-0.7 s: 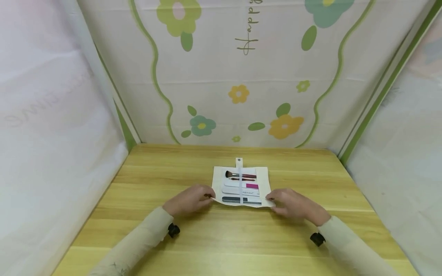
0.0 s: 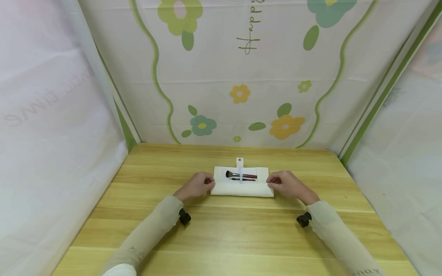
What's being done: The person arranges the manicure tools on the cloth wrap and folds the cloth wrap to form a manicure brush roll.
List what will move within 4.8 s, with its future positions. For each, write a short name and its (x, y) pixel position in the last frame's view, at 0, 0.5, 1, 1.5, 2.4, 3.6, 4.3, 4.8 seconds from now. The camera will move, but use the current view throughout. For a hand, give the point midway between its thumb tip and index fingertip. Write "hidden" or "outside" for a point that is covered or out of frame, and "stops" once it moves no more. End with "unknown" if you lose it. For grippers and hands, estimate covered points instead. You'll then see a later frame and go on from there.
white cloth wrap with manicure tools: (242, 182) (241, 182) (242, 182) (241, 180) (244, 176) (241, 174) (240, 173) hidden
left hand: (214, 187) (215, 187) (219, 194) (217, 190) (230, 175) stops
right hand: (269, 186) (267, 187) (267, 196) (266, 192) (267, 173) (240, 162) (241, 168) unknown

